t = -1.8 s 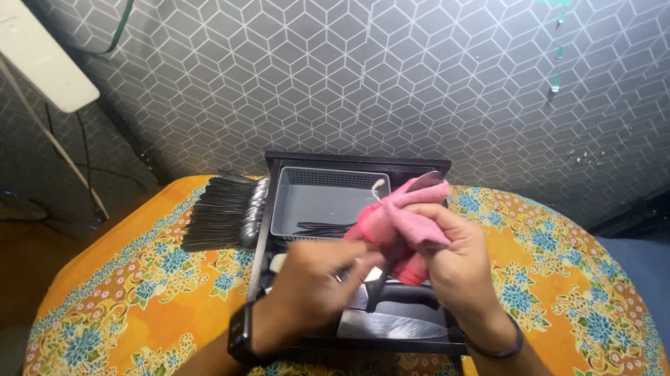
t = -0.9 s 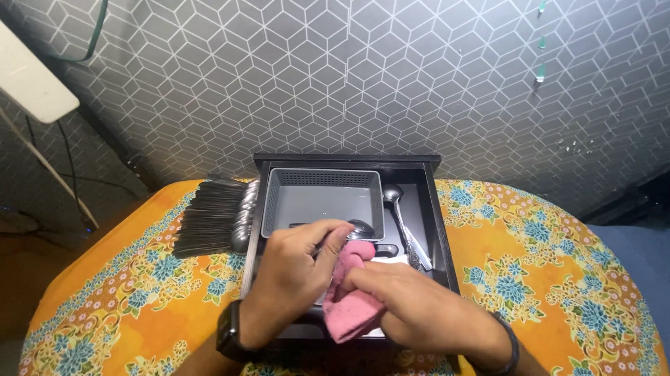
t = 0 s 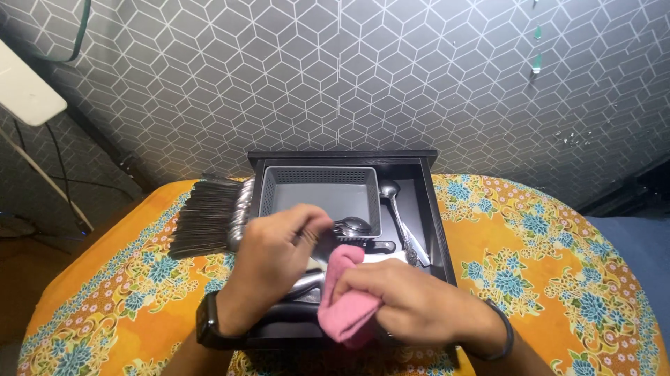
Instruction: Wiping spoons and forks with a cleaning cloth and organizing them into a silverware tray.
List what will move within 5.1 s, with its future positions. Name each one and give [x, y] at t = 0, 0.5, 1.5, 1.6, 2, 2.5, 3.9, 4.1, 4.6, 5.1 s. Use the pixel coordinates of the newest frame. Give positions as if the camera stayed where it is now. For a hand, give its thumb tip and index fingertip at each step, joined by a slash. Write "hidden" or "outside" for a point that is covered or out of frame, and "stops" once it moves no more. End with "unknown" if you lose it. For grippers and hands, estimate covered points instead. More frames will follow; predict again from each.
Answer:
pink cleaning cloth: [348, 298] [350, 291] [328, 282] [325, 282] [331, 287] [337, 300] [397, 261] [407, 210] [364, 219] [388, 217]
metal spoon: [329, 267] [322, 257] [306, 247] [307, 251] [309, 256] hidden [351, 243] [371, 234] [361, 235] [377, 247]
left hand: [329, 219]/[323, 217] [317, 213]/[318, 203] [302, 188]/[299, 217] [310, 190]/[299, 219] [306, 195]/[296, 232] [321, 210]/[306, 243] [343, 230]/[313, 246] [350, 244]/[330, 259] [363, 249]/[342, 260] [375, 280]/[356, 269]
right hand: [370, 311]/[338, 307] [362, 299]/[339, 307] [338, 294]/[324, 290] [339, 305]/[325, 293] [343, 297]/[331, 295] [351, 305]/[333, 304] [406, 263]/[384, 262] [417, 219]/[397, 202] [379, 226]/[371, 207] [408, 210]/[386, 191]

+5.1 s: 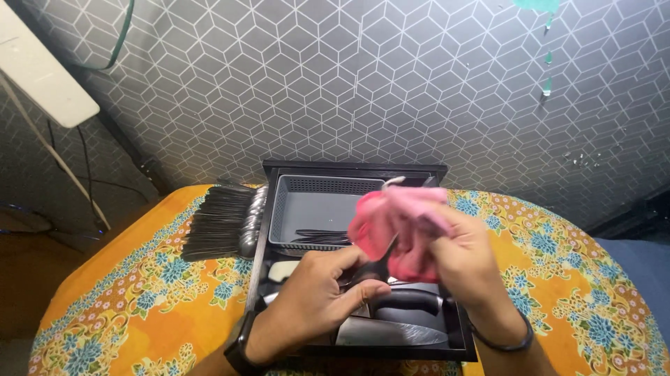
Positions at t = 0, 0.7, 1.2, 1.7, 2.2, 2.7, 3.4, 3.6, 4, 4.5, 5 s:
pink cleaning cloth: [398, 228] [403, 250] [410, 228] [411, 219] [404, 226] [409, 229] [361, 284] [395, 227] [424, 203] stops
metal spoon: [387, 256] [389, 257] [393, 245] [392, 236] [332, 253] [325, 228] [273, 224] [251, 193] [261, 235] [304, 237] [310, 210]
left hand: [384, 288]/[366, 277] [382, 287]/[384, 279] [382, 282]/[375, 264] [376, 264]/[371, 249] [357, 252]/[357, 246] [337, 226]/[329, 219] [258, 170]/[269, 153] [255, 173]/[257, 153] [307, 206]/[303, 198] [319, 230]/[340, 205] [355, 219]/[351, 219]
right hand: [418, 222]/[396, 202] [425, 265]/[381, 248] [419, 250]/[396, 212] [396, 248]/[399, 203] [409, 232]/[394, 202] [417, 215]/[407, 212] [371, 285]/[344, 263] [408, 216]/[380, 201] [442, 182]/[427, 176] stops

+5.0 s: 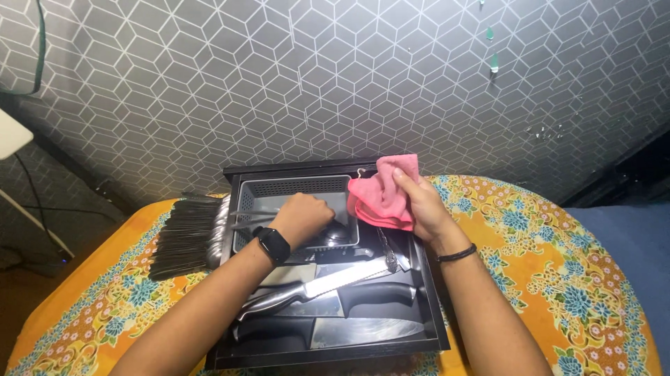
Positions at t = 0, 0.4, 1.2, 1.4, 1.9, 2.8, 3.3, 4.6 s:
pink cleaning cloth: [383, 195] [381, 194] [290, 289] [312, 283] [318, 285] [333, 235] [421, 166] [347, 210]
metal spoon: [274, 216] [270, 224] [276, 247] [278, 259] [288, 246] [311, 292] [330, 251] [327, 260]
left hand: [321, 218]/[318, 219] [350, 234]/[318, 229] [196, 224]/[249, 263] [229, 211]/[265, 210] [276, 216]/[286, 209] [342, 262]/[354, 258] [337, 243]/[348, 265] [335, 254]/[325, 260]
right hand: [397, 172]/[384, 169] [395, 171]/[382, 169] [295, 301]/[290, 279] [309, 286]/[303, 274] [312, 280]/[305, 259] [344, 258]/[324, 242] [409, 178]/[412, 176] [367, 234]/[338, 211]

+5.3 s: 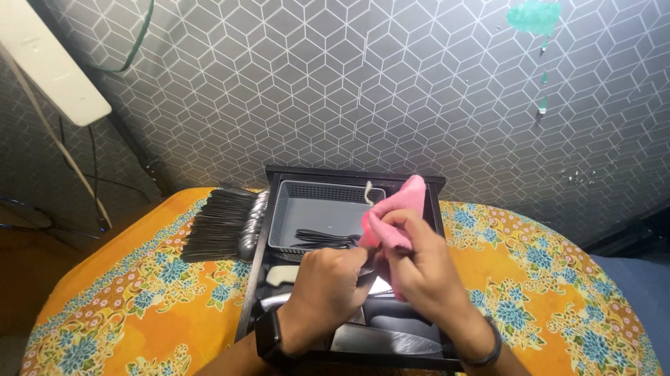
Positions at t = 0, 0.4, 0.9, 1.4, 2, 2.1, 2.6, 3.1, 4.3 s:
pink cleaning cloth: [395, 217] [412, 211] [402, 233] [411, 228] [422, 226] [417, 226] [415, 228] [416, 225] [420, 220]
metal spoon: [366, 269] [374, 266] [370, 272] [374, 281] [379, 291] [376, 289] [375, 289] [372, 284] [366, 264]
left hand: [376, 273]/[363, 272] [380, 267]/[369, 270] [380, 275]/[368, 280] [390, 279]/[370, 286] [390, 296]/[396, 263] [388, 288]/[394, 262] [388, 297]/[383, 288] [398, 284]/[397, 267] [381, 264]/[374, 264]
right hand: [392, 239]/[379, 225] [401, 236]/[392, 219] [397, 246]/[385, 230] [398, 243]/[392, 227] [420, 231]/[415, 213] [411, 236]/[406, 221] [407, 243]/[411, 231] [404, 252]/[403, 233] [408, 243]/[407, 225]

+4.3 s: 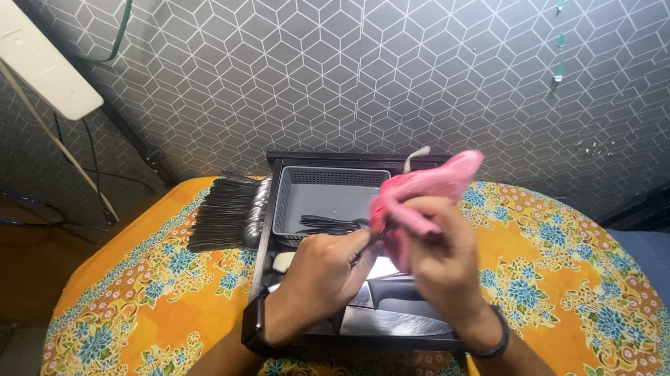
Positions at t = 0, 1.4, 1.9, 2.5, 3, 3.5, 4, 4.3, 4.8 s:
pink cleaning cloth: [419, 201] [438, 200] [439, 193] [425, 205] [402, 213] [425, 197] [447, 192] [436, 195] [452, 192]
metal spoon: [364, 249] [367, 244] [375, 240] [370, 247] [364, 261] [378, 254] [386, 246] [383, 249] [386, 240]
left hand: [380, 248]/[373, 247] [378, 243]/[378, 240] [381, 249]/[385, 240] [380, 250]/[383, 238] [381, 252]/[382, 230] [383, 260]/[386, 242] [388, 261]/[388, 244] [381, 259]/[384, 240] [383, 261]/[385, 245]
right hand: [407, 224]/[405, 207] [412, 215]/[411, 195] [424, 210]/[419, 188] [412, 217]/[410, 198] [404, 235]/[396, 216] [406, 222]/[403, 212] [422, 203]/[429, 197] [410, 221]/[415, 211] [420, 208]/[425, 202]

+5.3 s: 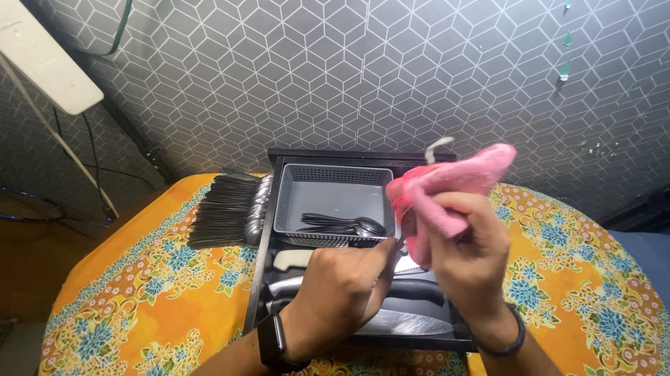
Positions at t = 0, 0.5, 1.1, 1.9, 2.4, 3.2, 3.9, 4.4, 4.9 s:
pink cleaning cloth: [442, 194] [424, 204] [440, 215] [447, 212] [464, 199] [457, 194] [451, 200] [433, 211] [469, 213]
metal spoon: [396, 247] [396, 255] [401, 258] [408, 263] [409, 253] [397, 240] [384, 234] [389, 257] [411, 265]
left hand: [390, 265]/[397, 239] [397, 267]/[399, 247] [411, 274]/[408, 266] [408, 279]/[405, 263] [404, 274]/[406, 250] [396, 258]/[397, 233] [386, 244]/[384, 229] [398, 262]/[392, 254] [405, 279]/[397, 280]
right hand: [429, 212]/[435, 202] [423, 219]/[422, 204] [420, 233]/[440, 230] [443, 223]/[455, 218] [436, 219]/[453, 214] [449, 206]/[458, 199] [470, 194]/[455, 175] [437, 204]/[434, 196] [482, 198]/[460, 183]

